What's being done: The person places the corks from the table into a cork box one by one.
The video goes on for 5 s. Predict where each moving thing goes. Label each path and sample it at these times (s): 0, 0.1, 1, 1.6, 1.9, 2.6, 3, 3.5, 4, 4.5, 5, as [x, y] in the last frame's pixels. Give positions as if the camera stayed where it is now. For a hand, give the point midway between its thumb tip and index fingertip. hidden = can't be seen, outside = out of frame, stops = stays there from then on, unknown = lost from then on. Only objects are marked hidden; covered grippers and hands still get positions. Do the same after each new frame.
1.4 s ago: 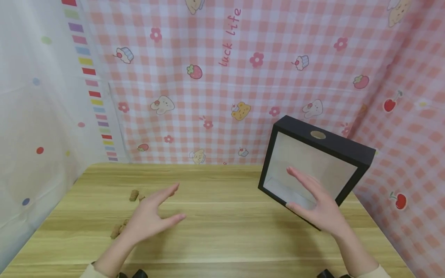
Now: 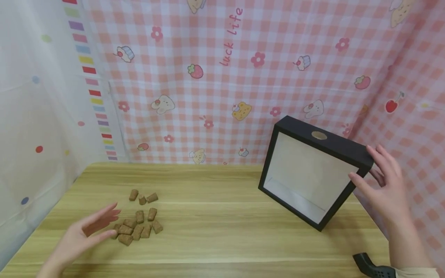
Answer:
black cork box with clear front: [314, 171] [314, 171] [285, 167] [253, 166] [241, 166] [227, 169] stops
brown cork: [115, 231] [115, 231] [115, 231] [116, 231] [114, 231] [110, 231] [108, 231] [109, 230] [121, 217] [148, 202] [174, 184]
left hand: [120, 213] [119, 216] [120, 221] [122, 222] [121, 223] [118, 224] [117, 224] [114, 223] [125, 209] [151, 196] [175, 179]
right hand: [352, 160] [352, 160] [320, 152] [288, 146] [277, 144] [264, 147] stops

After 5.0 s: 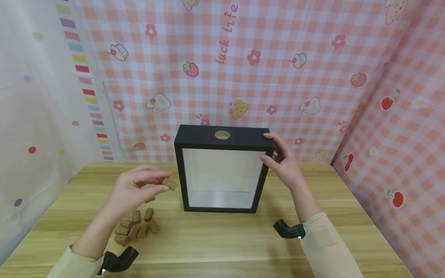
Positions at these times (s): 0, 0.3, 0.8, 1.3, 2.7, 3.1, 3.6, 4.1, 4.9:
brown cork: [170, 184] [187, 170] [206, 147] [218, 129] [238, 201] stops
left hand: [171, 179] [187, 166] [206, 144] [220, 125] [223, 128] [214, 126] [184, 121] [161, 136] [143, 167]

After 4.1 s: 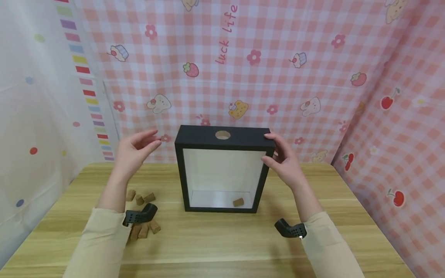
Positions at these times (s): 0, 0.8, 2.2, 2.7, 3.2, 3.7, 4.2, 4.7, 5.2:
brown cork: [131, 195] [131, 195] [131, 195] [128, 197] [125, 196] [127, 184] [135, 174] [144, 153] [164, 127]
left hand: [162, 136] [143, 167] [136, 191] [134, 194] [132, 193] [133, 181] [141, 169] [150, 150] [170, 125]

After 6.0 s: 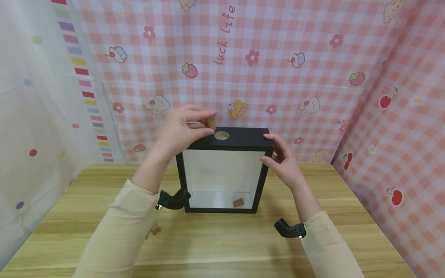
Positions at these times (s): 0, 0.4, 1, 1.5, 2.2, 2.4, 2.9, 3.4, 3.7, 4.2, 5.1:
brown cork: [211, 122] [222, 124] [222, 129] [196, 195] stops
left hand: [215, 122] [225, 124] [225, 128] [224, 129] [193, 135] [179, 140] [163, 156] [148, 172] [142, 180] [143, 192] [143, 196]

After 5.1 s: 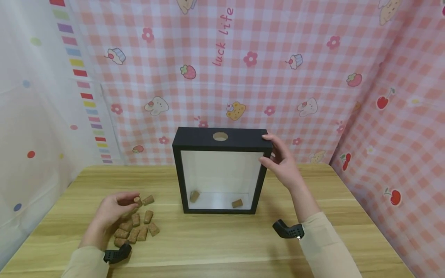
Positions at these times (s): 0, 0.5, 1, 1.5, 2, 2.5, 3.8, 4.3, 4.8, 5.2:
brown cork: [138, 202] [136, 201] [138, 191] [146, 181] [154, 166] [163, 152] [216, 128] [220, 129] [203, 197] [203, 197]
left hand: [142, 197] [141, 194] [142, 187] [150, 177] [157, 163] [165, 150] [215, 126] [221, 126] [220, 127] [214, 133]

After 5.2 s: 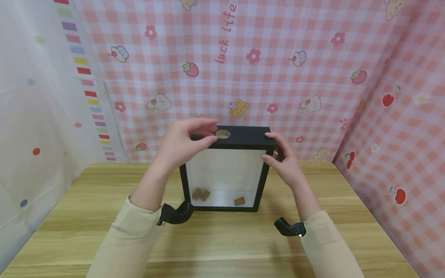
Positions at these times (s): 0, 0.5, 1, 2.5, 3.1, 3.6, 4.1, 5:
left hand: [217, 131] [207, 143] [200, 162] [153, 181] [154, 186] [156, 191] [156, 194] [150, 188]

